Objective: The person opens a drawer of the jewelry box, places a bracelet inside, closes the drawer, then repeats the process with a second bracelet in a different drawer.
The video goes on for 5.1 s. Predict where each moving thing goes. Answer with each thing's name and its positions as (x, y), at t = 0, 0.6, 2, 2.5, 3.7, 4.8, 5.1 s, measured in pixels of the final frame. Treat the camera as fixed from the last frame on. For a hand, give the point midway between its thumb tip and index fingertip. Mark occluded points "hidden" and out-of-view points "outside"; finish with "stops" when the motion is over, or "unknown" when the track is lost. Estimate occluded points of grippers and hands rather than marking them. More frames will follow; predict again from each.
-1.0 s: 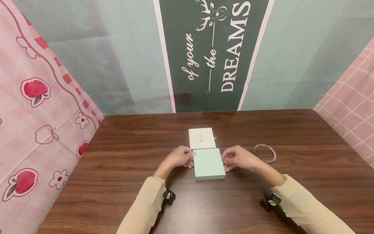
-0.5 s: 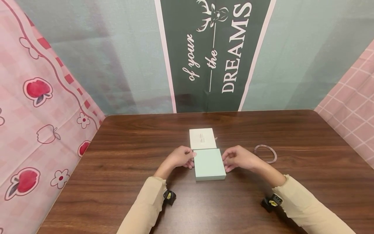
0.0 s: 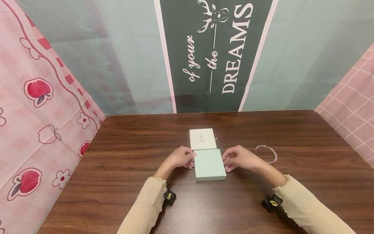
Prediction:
left hand: (198, 159) (196, 155) (195, 158) (192, 152) (192, 143) stops
right hand: (228, 164) (227, 159) (230, 158) stops

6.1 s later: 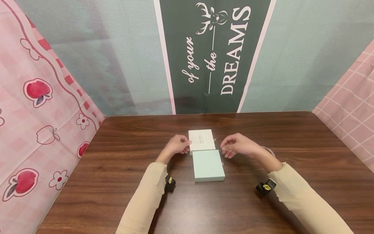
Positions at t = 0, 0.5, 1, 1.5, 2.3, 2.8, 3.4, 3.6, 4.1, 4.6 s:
right hand: (226, 150) (226, 148) (226, 146) (225, 142) (222, 140) stops

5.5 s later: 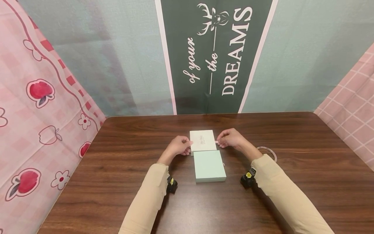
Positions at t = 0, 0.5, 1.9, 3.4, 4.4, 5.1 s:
cream jewelry box drawer with pull tab: (216, 140) (215, 141) (217, 140) (219, 141) (222, 141) (224, 141)
right hand: (222, 142) (223, 142) (227, 141) (231, 141) (237, 141) (241, 141)

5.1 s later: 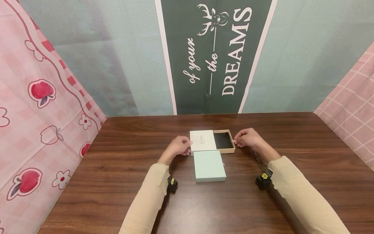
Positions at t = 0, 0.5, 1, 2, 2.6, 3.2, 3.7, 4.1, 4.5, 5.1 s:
right hand: (241, 141) (243, 141) (243, 142) (243, 141) (246, 141) (246, 142) (246, 141) (246, 141) (247, 141) (250, 139)

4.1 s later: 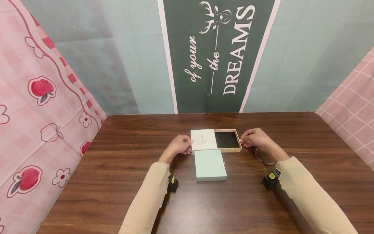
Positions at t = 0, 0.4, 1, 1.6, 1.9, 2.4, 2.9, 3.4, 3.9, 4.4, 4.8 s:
right hand: (248, 140) (248, 140) (252, 138) (264, 136) (268, 139) (271, 143) (273, 146) stops

